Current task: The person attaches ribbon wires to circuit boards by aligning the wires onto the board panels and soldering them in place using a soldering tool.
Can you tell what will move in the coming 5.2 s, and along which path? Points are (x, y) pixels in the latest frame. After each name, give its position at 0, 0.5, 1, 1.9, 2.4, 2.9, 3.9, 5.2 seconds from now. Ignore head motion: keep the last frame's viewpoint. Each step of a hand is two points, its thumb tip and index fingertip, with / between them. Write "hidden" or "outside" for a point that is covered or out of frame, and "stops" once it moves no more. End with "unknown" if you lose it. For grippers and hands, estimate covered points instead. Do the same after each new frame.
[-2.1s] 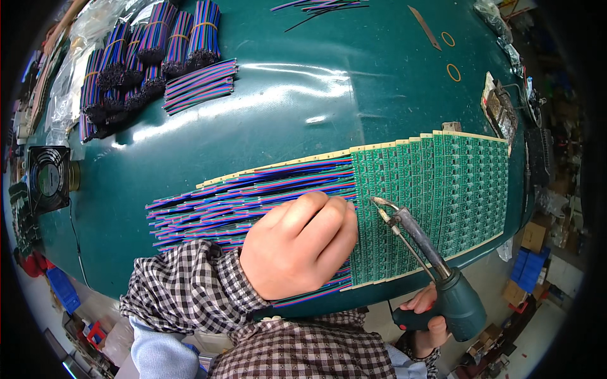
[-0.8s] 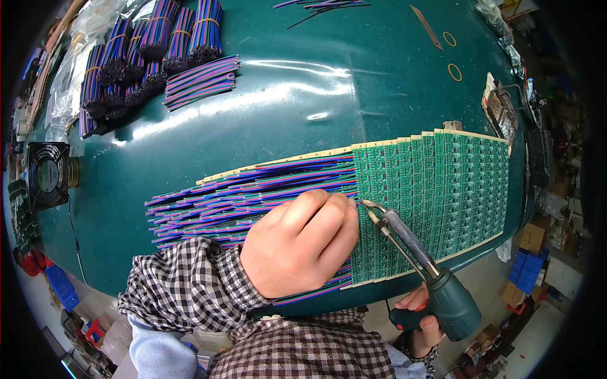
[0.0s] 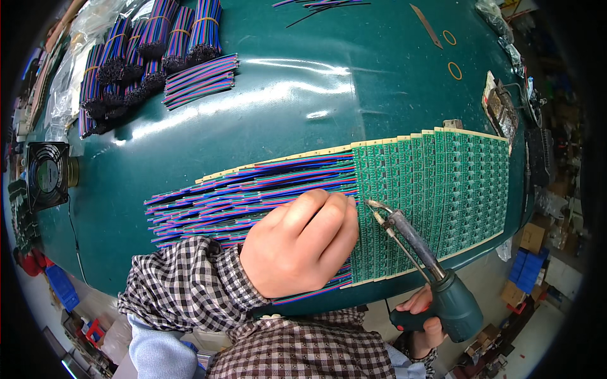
green soldering gun: (440, 277) (438, 276) (441, 275) (437, 277) (441, 275) (445, 273) (479, 257) (457, 272)
multicolored ribbon wire: hidden hidden hidden hidden hidden hidden (239, 99) (353, 209)

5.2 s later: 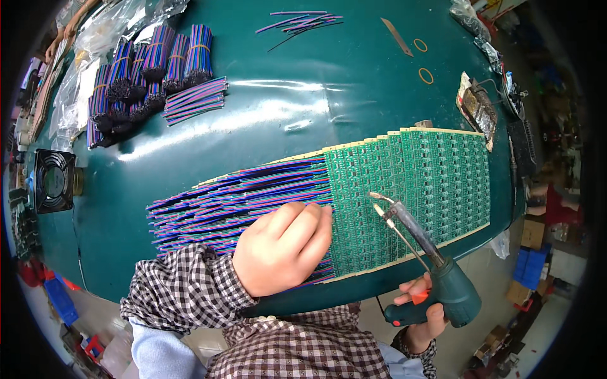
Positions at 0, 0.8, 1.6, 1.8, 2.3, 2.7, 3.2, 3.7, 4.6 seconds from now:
green soldering gun: (441, 263) (418, 272) (419, 274) (419, 274) (421, 273) (421, 275) (417, 275) (424, 276) (419, 276)
right hand: (439, 305)/(426, 268) (409, 313)/(405, 280) (408, 317)/(407, 276) (407, 315)/(405, 276) (411, 315)/(398, 294) (419, 317)/(406, 290) (410, 316)/(395, 303) (420, 317)/(405, 293) (410, 318)/(396, 304)

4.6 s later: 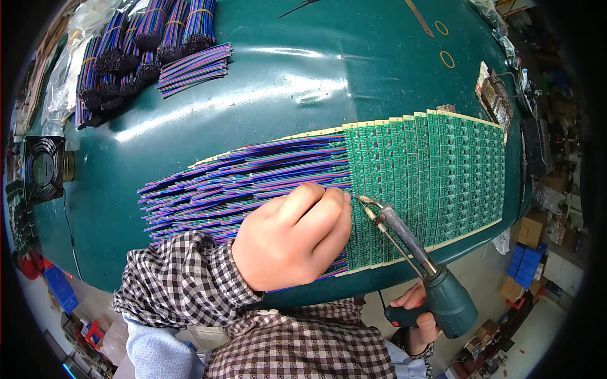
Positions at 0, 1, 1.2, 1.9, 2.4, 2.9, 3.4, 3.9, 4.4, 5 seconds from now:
green soldering gun: (432, 272) (439, 270) (458, 256) (468, 244) (467, 250) (456, 269) (435, 274) stops
multicolored ribbon wire: hidden hidden hidden (225, 100) (344, 210) (351, 203) stops
left hand: (324, 230)/(344, 197) (323, 227)/(343, 196) (322, 228)/(343, 196) (212, 99)/(206, 94) (296, 232)/(335, 211) (325, 238)/(346, 206) (324, 238)/(344, 207) (325, 236)/(343, 206) (325, 239)/(343, 206) (325, 234)/(343, 207)
right hand: (423, 316)/(406, 299) (427, 316)/(407, 299) (457, 302)/(436, 265) (469, 287)/(451, 254) (470, 291)/(448, 259) (452, 315)/(436, 273) (431, 320)/(414, 299) (426, 318)/(414, 293) (426, 322)/(413, 288) (428, 317)/(408, 301)

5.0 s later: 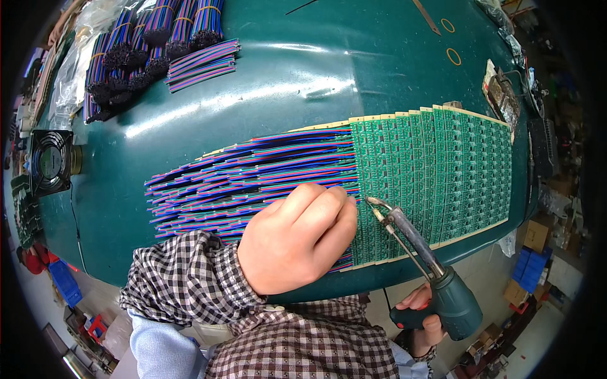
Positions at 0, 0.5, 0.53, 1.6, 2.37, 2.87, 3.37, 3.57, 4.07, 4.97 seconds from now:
green soldering gun: (440, 274) (436, 273) (437, 272) (438, 274) (446, 277) (442, 278) (437, 277) (441, 277) (460, 261) (476, 244)
left hand: (330, 228)/(348, 201) (330, 231)/(349, 202) (330, 231)/(349, 202) (330, 232)/(348, 200) (330, 232)/(350, 202) (330, 232)/(349, 200) (331, 233)/(351, 203) (329, 232)/(349, 202) (331, 237)/(350, 202) (218, 86)/(211, 82)
right hand: (432, 317)/(412, 300) (430, 319)/(414, 298) (430, 319)/(414, 298) (430, 318)/(412, 298) (430, 322)/(422, 284) (429, 323)/(416, 291) (429, 319)/(411, 302) (429, 320)/(412, 301) (455, 308)/(434, 270) (478, 287)/(458, 257)

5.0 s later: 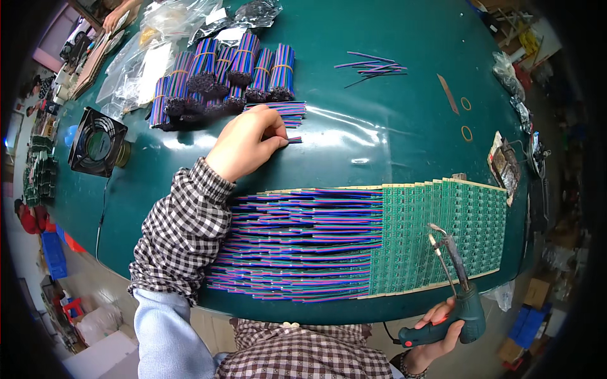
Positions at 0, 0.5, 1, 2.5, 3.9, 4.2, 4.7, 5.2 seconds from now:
green soldering gun: (466, 288) (439, 295) (437, 289) (437, 288) (462, 294) (459, 288) (453, 303) (438, 313)
multicolored ribbon wire: (292, 140) (298, 148) (297, 179) (306, 219) (366, 259) (379, 275) (376, 256) (377, 255)
left hand: (282, 140)/(278, 136) (280, 154)/(283, 149) (290, 190)/(294, 180) (288, 221)/(301, 215) (328, 276)/(357, 262) (345, 285)/(370, 270) (356, 275)/(370, 256) (354, 275)/(371, 254)
right hand: (465, 321)/(450, 299) (436, 323)/(430, 302) (431, 317)/(429, 299) (433, 319)/(424, 298) (457, 328)/(445, 300) (458, 324)/(443, 296) (450, 339)/(438, 310) (427, 349)/(422, 321)

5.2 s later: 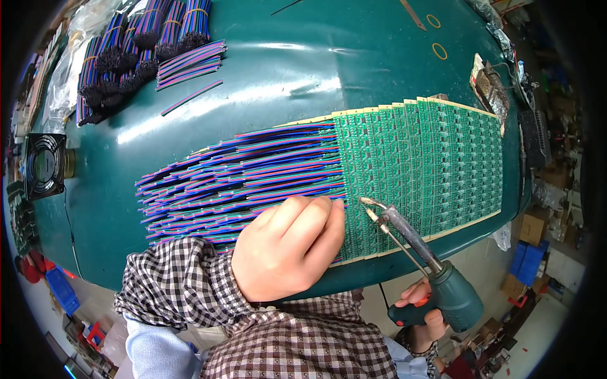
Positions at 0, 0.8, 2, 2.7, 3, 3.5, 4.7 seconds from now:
green soldering gun: (438, 269) (429, 270) (432, 270) (477, 232) (487, 242) (444, 229) (450, 270)
left hand: (319, 236)/(335, 205) (319, 235)/(332, 206) (320, 234)/(335, 205) (327, 244)/(340, 207) (339, 246)/(357, 218) (297, 223)/(316, 207) (318, 235)/(334, 206)
right hand: (430, 318)/(420, 279) (423, 314)/(408, 293) (425, 314)/(408, 298) (470, 281)/(458, 251) (479, 278)/(461, 251) (445, 267)/(432, 238) (448, 317)/(432, 276)

